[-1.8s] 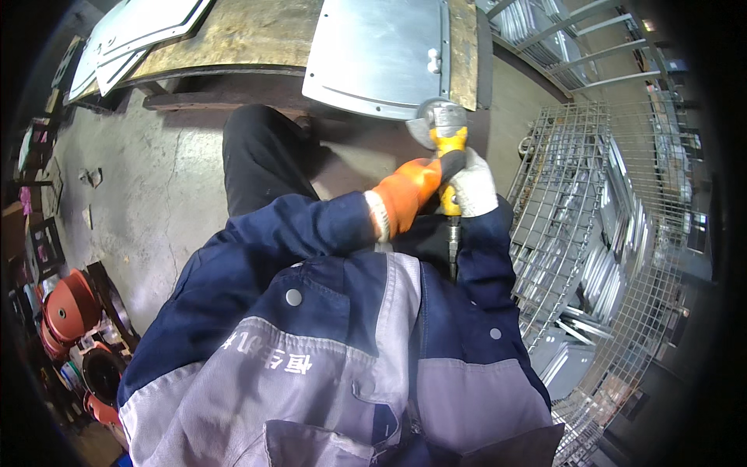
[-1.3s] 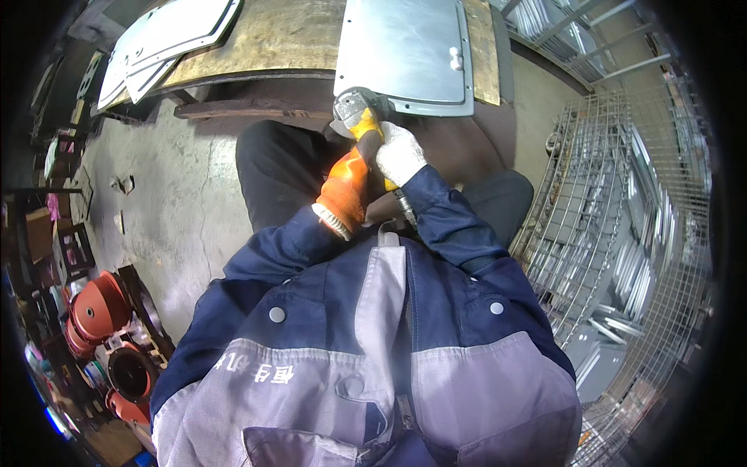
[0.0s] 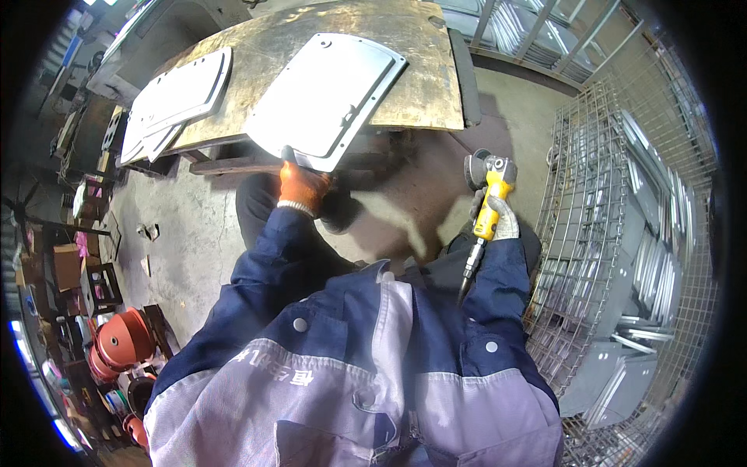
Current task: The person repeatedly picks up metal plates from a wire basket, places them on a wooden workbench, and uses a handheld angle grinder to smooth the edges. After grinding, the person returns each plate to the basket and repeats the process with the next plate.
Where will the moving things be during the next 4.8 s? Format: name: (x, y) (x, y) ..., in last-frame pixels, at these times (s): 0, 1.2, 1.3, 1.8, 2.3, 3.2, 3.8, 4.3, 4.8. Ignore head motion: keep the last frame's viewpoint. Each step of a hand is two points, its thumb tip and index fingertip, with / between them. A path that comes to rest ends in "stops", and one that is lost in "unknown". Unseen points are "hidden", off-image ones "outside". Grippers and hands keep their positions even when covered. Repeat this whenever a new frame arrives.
yellow angle grinder: (495, 190) (316, 150) (311, 150) (319, 152) (372, 152) (470, 155) (306, 179) (359, 181) (459, 181)
gray metal plate with holes and studs: (327, 99) (351, 104) stops
left hand: (291, 149)/(312, 146) (313, 176)/(346, 166) (300, 166)/(336, 158) (311, 169)/(345, 160) (365, 159)/(397, 162) (464, 161)/(484, 173) (302, 190)/(322, 188) (356, 192)/(375, 201) (455, 194)/(463, 203)
right hand: (490, 199)/(483, 189) (325, 168)/(328, 154) (319, 164)/(324, 151) (328, 170)/(333, 155) (381, 174)/(383, 154) (467, 179)/(472, 160) (312, 198)/(309, 182) (368, 207)/(368, 183) (451, 209)/(456, 194)

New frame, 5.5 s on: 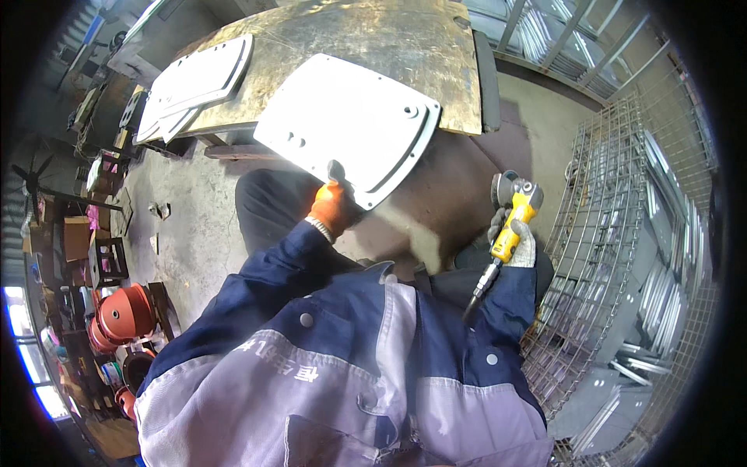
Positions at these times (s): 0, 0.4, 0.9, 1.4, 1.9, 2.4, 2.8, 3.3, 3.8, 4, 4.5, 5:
yellow angle grinder: (518, 214) (508, 214) (368, 179) (318, 154) (337, 168) (393, 168) (396, 171) (305, 174) (362, 188) (386, 191) (488, 196) (502, 226)
gray metal plate with holes and studs: (347, 125) (353, 100) (353, 100) (353, 100) (353, 100) (353, 100) (353, 100) (353, 100) (353, 100) (353, 100) (353, 100) (338, 104)
left hand: (358, 196)/(351, 185) (274, 119)/(287, 126) (343, 199)/(377, 202) (305, 161)/(338, 160) (327, 175)/(358, 178) (384, 177)/(411, 188) (383, 181)/(409, 195) (294, 186)/(321, 179) (358, 199)/(381, 205) (381, 199)/(404, 207) (400, 146)/(420, 150) (302, 159)/(319, 159)
right hand: (515, 224)/(506, 211) (505, 229)/(497, 217) (373, 210)/(374, 192) (326, 178)/(328, 157) (340, 193)/(343, 170) (398, 200)/(402, 172) (397, 202)/(405, 173) (312, 194)/(311, 178) (365, 217)/(369, 187) (389, 223)/(395, 193) (474, 210)/(481, 195) (491, 235)/(494, 226)

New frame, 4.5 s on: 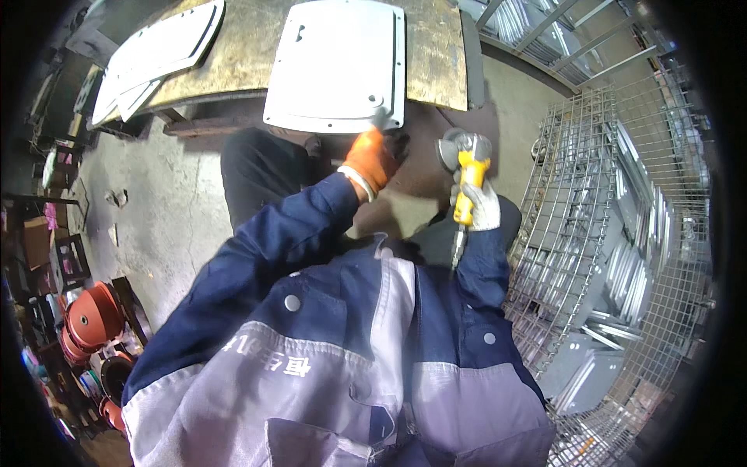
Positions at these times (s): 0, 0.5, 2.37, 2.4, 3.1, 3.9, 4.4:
yellow angle grinder: (472, 170) (480, 199) (298, 118) (300, 118) (371, 128) (280, 133) (307, 143)
gray metal plate with holes and studs: (338, 63) (316, 73) (340, 69) stops
left hand: (385, 118)/(404, 122) (277, 131)/(293, 131) (303, 161)/(308, 142) (303, 159)/(311, 143) (364, 161)/(381, 160) (284, 154)/(300, 145) (313, 164)/(325, 153)
right hand: (459, 185)/(463, 170) (470, 208)/(471, 199) (301, 131)/(301, 118) (303, 133)/(302, 119) (373, 149)/(370, 130) (285, 149)/(287, 131) (317, 159)/(320, 142)

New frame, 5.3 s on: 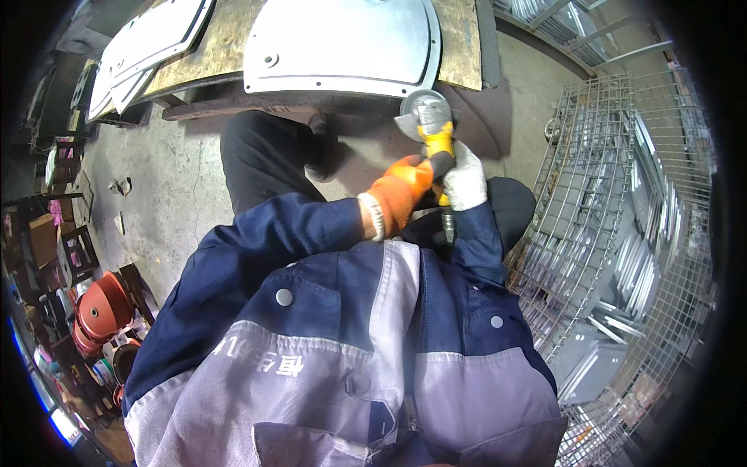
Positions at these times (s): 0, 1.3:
yellow angle grinder: (438, 140) (465, 188)
left hand: (438, 164)/(442, 165) (244, 87)/(266, 85)
right hand: (435, 163)/(437, 144) (462, 216)/(459, 188)

